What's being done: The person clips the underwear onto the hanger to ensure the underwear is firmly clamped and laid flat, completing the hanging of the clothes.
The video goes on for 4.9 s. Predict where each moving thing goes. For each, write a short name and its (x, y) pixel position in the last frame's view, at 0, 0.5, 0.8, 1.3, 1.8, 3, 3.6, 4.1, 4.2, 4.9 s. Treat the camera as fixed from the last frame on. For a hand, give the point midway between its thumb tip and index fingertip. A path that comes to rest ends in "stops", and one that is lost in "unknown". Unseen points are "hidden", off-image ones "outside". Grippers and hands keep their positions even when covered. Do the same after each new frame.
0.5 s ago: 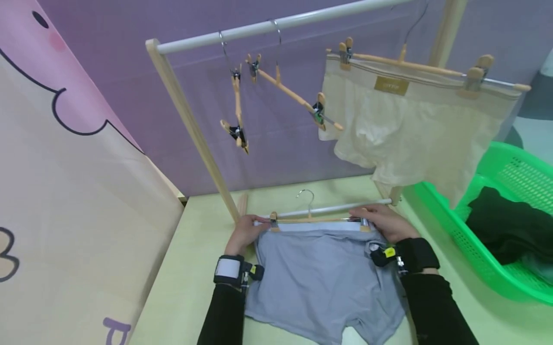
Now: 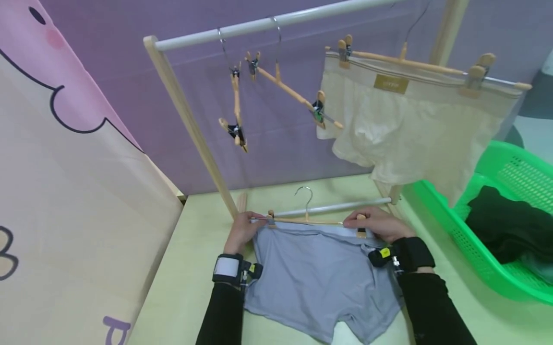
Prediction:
grey-blue boxer shorts: (320, 278) (320, 275) (319, 275) (319, 275) (320, 272) (339, 241) (353, 200) (358, 183) (358, 177) (371, 135)
wooden clip hanger: (308, 221) (312, 217) (313, 217) (314, 217) (315, 214) (330, 181) (348, 150) (352, 129) (353, 120) (357, 77)
left hand: (268, 220) (268, 219) (258, 212) (236, 208) (230, 193) stops
right hand: (346, 224) (349, 215) (351, 213) (351, 213) (352, 211) (370, 184) (392, 163) (398, 143) (400, 137) (409, 100)

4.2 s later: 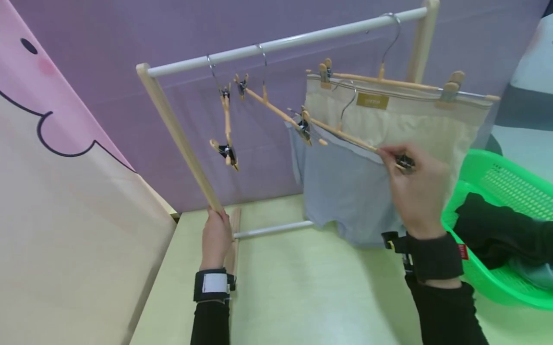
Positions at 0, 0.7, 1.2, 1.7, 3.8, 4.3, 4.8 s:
grey-blue boxer shorts: (347, 188) (356, 147) (356, 143) (350, 147) (364, 155) stops
wooden clip hanger: (340, 133) (341, 93) (344, 78) (333, 90) stops
left hand: (223, 210) (222, 210) (223, 210) (222, 210) (234, 240) (261, 242) (304, 241)
right hand: (382, 150) (387, 116) (392, 99) (377, 109) (357, 236) (421, 237) unknown

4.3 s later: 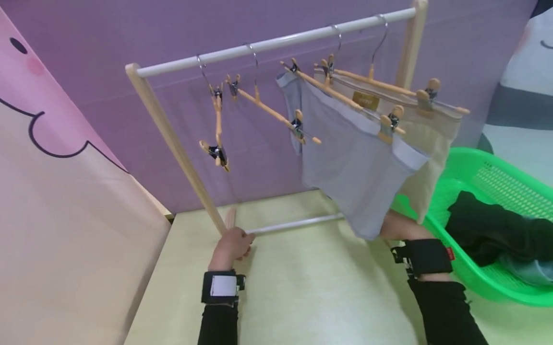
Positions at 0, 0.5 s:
left hand: (255, 241) (298, 241)

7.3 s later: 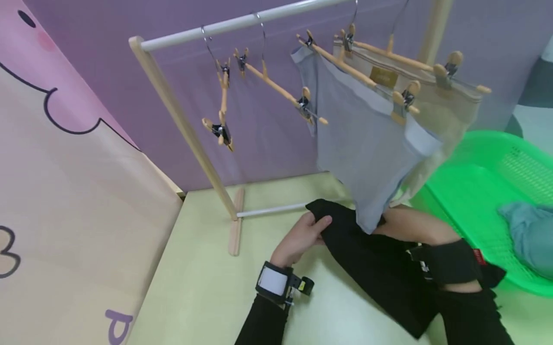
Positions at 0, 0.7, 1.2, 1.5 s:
black boxer shorts: hidden (360, 275) (349, 277) (343, 274)

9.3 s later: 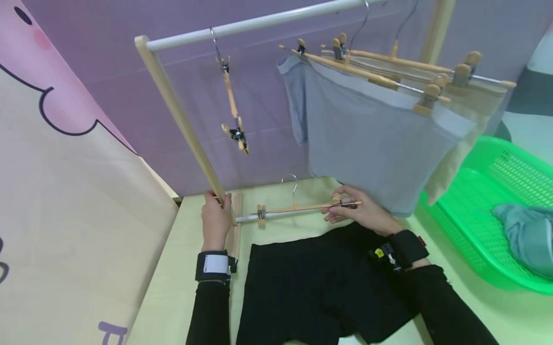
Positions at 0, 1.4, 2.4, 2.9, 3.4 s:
black boxer shorts: (327, 287) (327, 287) (327, 287) (327, 287) (342, 279)
wooden clip hanger: (296, 210) (300, 222) (300, 226) stops
left hand: (225, 194) (241, 223) (349, 212) (347, 211) (352, 207)
right hand: (333, 205) (336, 214) (342, 217) (354, 214) (354, 213)

